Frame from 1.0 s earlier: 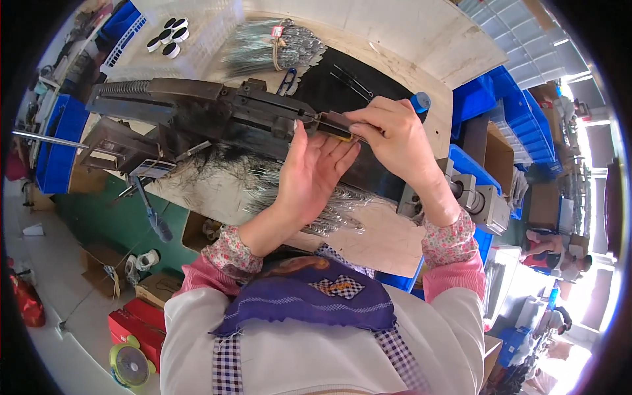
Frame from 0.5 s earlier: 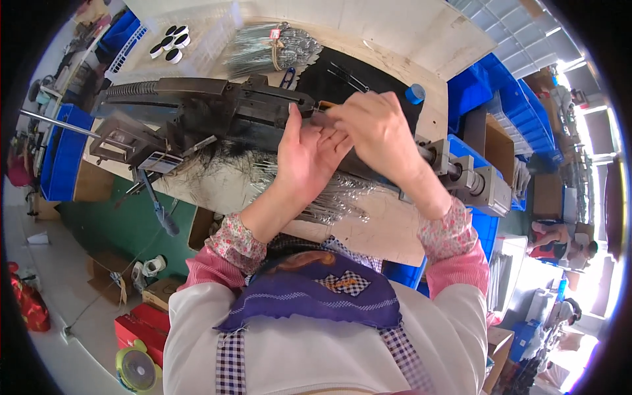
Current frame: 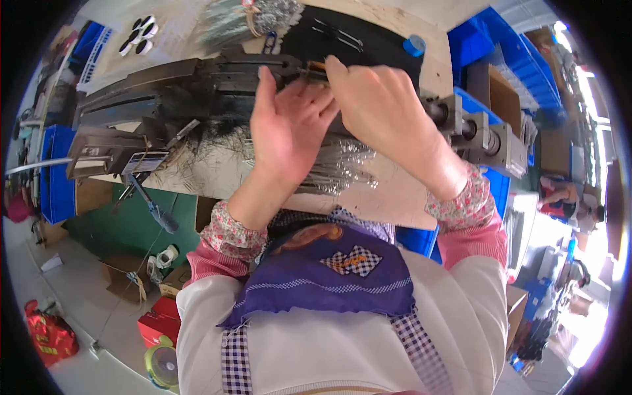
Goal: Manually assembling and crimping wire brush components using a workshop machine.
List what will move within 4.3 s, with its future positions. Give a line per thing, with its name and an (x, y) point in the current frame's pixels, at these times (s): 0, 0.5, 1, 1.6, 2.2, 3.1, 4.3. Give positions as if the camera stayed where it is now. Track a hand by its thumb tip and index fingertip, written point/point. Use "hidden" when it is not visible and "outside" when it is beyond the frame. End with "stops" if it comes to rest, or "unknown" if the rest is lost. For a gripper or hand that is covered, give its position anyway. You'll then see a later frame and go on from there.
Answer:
yellow bristle holder: (316, 68) (348, 109) (348, 119) (348, 119) (348, 119) (348, 119) (355, 104)
small flat metal plate: (318, 77) (373, 188) (395, 182) (449, 169) (354, 99) (353, 80) (356, 93)
blue-gray lever handle: (163, 217) (163, 217) (121, 238) (157, 226) stops
looped metal wire stem: hidden hidden hidden (389, 189) (376, 146) (355, 89) (295, 79)
left hand: (263, 69)/(324, 69) (335, 118)/(347, 111) (130, 235)/(105, 239) (375, 216)/(371, 203) (242, 115)/(257, 116) (314, 84)/(318, 83) (177, 135)/(194, 136)
right hand: (346, 95)/(344, 78) (379, 193)/(377, 182) (392, 185)/(396, 179) (409, 154)/(405, 144) (372, 100)/(363, 85) (350, 86)/(342, 74) (362, 102)/(368, 93)

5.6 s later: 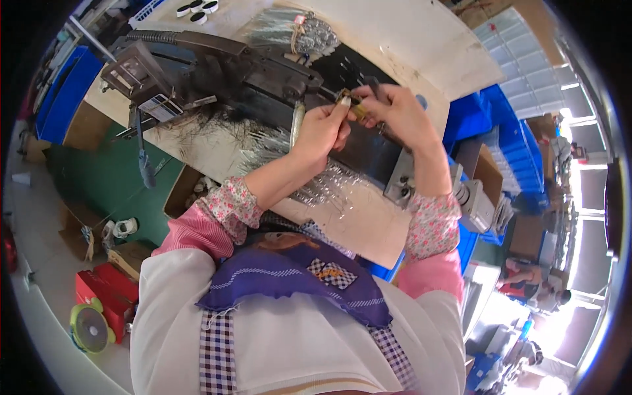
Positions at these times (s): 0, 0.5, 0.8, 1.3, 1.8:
yellow bristle holder: (357, 110) (343, 102) (341, 102) (340, 104) (335, 93)
small flat metal plate: (377, 92) (374, 90) (357, 96) (343, 96) (336, 99)
left hand: (347, 103)/(352, 122) (311, 82)/(358, 105) (305, 91)/(352, 103) (310, 86)/(353, 99) (304, 79)/(339, 99)
right hand: (363, 102)/(357, 97) (377, 114)/(373, 91) (372, 105)/(368, 93) (369, 109)/(366, 101) (361, 121)/(360, 104)

